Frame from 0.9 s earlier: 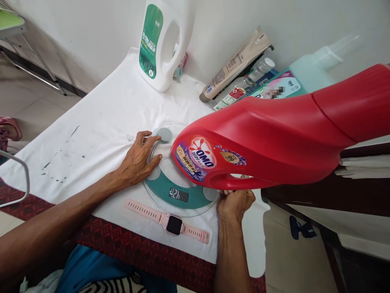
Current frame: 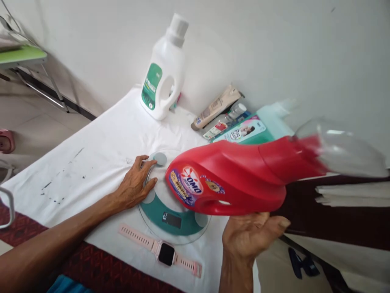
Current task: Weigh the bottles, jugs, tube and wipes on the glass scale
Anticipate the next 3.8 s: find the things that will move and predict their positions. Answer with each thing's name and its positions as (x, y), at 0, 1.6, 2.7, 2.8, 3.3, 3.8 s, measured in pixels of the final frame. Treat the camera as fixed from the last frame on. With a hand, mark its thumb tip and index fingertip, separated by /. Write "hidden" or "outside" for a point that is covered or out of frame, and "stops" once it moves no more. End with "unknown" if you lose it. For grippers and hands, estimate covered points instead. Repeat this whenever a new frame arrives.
red detergent jug: (238, 175) hidden (154, 87) stops
translucent green detergent jug: (256, 130) (256, 130) (281, 142) (287, 144) (245, 170) (247, 179)

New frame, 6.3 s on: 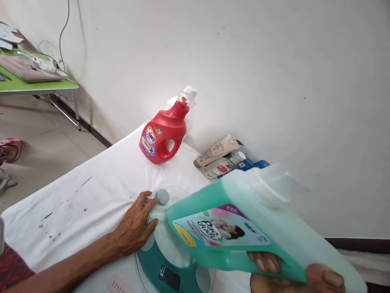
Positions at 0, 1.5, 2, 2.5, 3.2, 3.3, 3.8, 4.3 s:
translucent green detergent jug: (250, 228) (202, 147) stops
beige tube: (217, 151) (217, 151) hidden hidden (244, 244) stops
right hand: (312, 247)/(296, 259) (218, 150)/(227, 153) unknown

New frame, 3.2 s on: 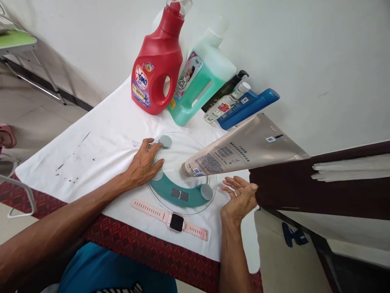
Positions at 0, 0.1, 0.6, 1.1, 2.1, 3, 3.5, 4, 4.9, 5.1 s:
beige tube: (244, 150) (244, 150) (244, 150) (244, 150) (241, 90) (163, 78) stops
clear bottle with white cap: (227, 103) (227, 103) (227, 103) (227, 103) (227, 103) (227, 103) (227, 103) (228, 103) (214, 151) (216, 152)
right hand: (258, 183)/(235, 177) (252, 183)/(231, 181) (231, 176)/(224, 179) (225, 174)/(222, 179) (242, 86)/(245, 85) (182, 96)/(194, 91) (219, 104)/(233, 105) (218, 102)/(230, 102) (196, 163)/(209, 145) (238, 171)/(227, 163)

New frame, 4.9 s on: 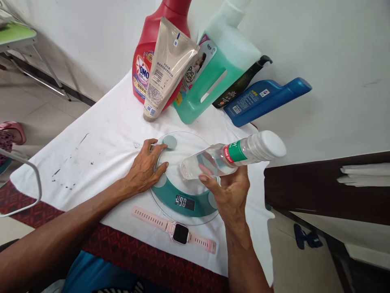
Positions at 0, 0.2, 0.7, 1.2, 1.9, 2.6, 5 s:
clear bottle with white cap: (225, 157) (226, 156) (226, 156) (226, 156) (219, 155) (221, 152) (131, 82)
right hand: (203, 174)/(220, 151) (254, 183)/(240, 170) (248, 180)/(237, 180) (235, 178)/(234, 180) (220, 161)/(230, 148) (201, 145)/(222, 141) (278, 89)/(308, 90)

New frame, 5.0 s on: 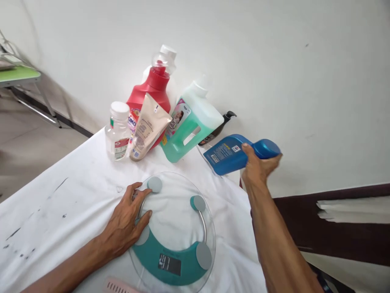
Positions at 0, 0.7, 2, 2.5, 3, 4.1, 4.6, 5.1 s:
blue plastic bottle: (238, 154) (212, 223) (223, 207) (223, 207) (215, 223) (173, 147) stops
right hand: (243, 142)/(266, 145) (219, 234)/(234, 228) (223, 224)/(216, 219) (222, 224)/(215, 220) (292, 259)/(260, 207) (185, 126)/(195, 128) (194, 140)/(221, 130) (218, 131)/(231, 135)

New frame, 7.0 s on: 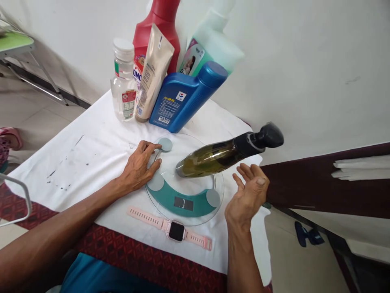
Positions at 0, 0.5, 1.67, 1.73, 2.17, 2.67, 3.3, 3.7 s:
dark green pump bottle: (222, 155) (222, 155) (221, 155) (217, 151) (208, 154) (97, 118) (95, 113) (95, 113)
left hand: (159, 159)/(161, 147) (160, 159)/(162, 147) (162, 168)/(162, 149) (163, 170)/(162, 150) (162, 174)/(162, 152) unknown
right hand: (260, 178)/(248, 164) (247, 177)/(234, 172) (248, 155)/(258, 137) (242, 147)/(255, 132) (202, 123)/(210, 130) (33, 67)/(77, 89) (110, 89)/(148, 64) (182, 82)/(198, 84)

